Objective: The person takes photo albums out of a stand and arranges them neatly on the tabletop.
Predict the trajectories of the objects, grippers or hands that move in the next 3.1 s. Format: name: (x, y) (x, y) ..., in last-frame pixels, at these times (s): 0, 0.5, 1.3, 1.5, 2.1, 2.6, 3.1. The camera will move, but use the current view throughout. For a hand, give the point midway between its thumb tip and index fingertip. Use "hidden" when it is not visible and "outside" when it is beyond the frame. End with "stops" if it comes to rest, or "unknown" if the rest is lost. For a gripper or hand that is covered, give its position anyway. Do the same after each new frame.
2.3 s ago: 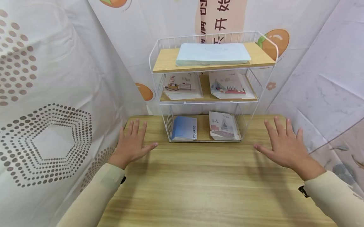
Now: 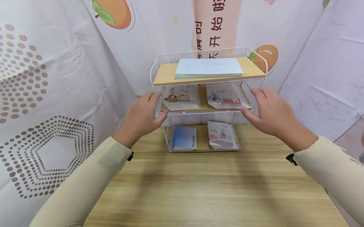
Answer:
left hand: (161, 102) (162, 87) (175, 67) (176, 69) (179, 74) stops
right hand: (248, 100) (249, 82) (244, 63) (241, 65) (234, 69) (234, 71) (234, 72)

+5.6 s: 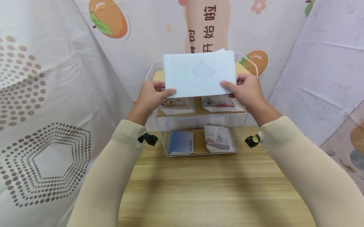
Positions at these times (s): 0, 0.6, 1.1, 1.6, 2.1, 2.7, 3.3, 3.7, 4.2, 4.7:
light blue whale photo album: hidden (198, 84) (197, 99) (193, 114) (187, 135) (182, 158) (177, 174) (171, 180) (158, 185) (146, 185)

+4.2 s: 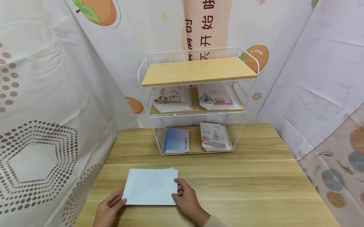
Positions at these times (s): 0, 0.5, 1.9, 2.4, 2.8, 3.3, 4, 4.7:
light blue whale photo album: (151, 187) (141, 187) (127, 191) (128, 191) (131, 205) stops
left hand: (123, 196) (110, 198) (90, 202) (89, 202) (95, 199) (113, 180) (123, 167) (133, 152)
right hand: (171, 190) (162, 190) (162, 194) (162, 194) (164, 192) (168, 181) (172, 167) (173, 153)

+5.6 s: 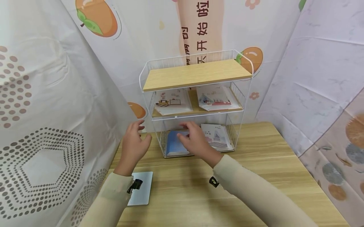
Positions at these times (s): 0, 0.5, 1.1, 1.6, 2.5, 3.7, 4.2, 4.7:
white photo album with furniture drawing: (173, 102) (173, 102) (173, 102) (173, 102) (173, 103) (174, 106) (175, 108) (175, 111)
left hand: (144, 128) (153, 116) (159, 110) (158, 110) (158, 107) (156, 116) (158, 119) (161, 123)
right hand: (177, 130) (182, 114) (185, 111) (185, 114) (185, 111) (187, 114) (191, 116) (191, 120)

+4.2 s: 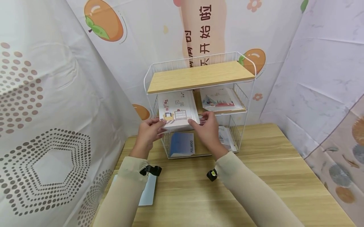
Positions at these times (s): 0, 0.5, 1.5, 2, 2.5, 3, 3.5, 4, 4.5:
white photo album with furniture drawing: (178, 110) (179, 113) (179, 123) (176, 132) (174, 140) (171, 154) (170, 169) (169, 177) (169, 181)
left hand: (162, 120) (165, 124) (164, 136) (161, 146) (158, 156) (156, 169) (155, 182) (153, 190) (152, 193)
right hand: (194, 117) (194, 121) (192, 132) (191, 142) (188, 150) (185, 165) (182, 181) (180, 191) (180, 195)

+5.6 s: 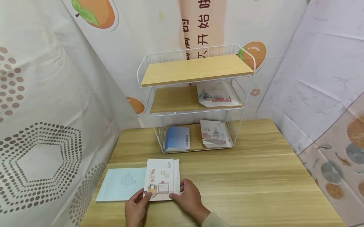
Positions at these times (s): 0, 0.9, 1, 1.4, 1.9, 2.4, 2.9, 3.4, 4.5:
left hand: (145, 192) (144, 192) (144, 192) (144, 192) (144, 192) (143, 190) (153, 177) (165, 159) (186, 127)
right hand: (172, 193) (172, 194) (172, 194) (172, 194) (172, 193) (174, 191) (179, 189) (188, 168) (220, 125)

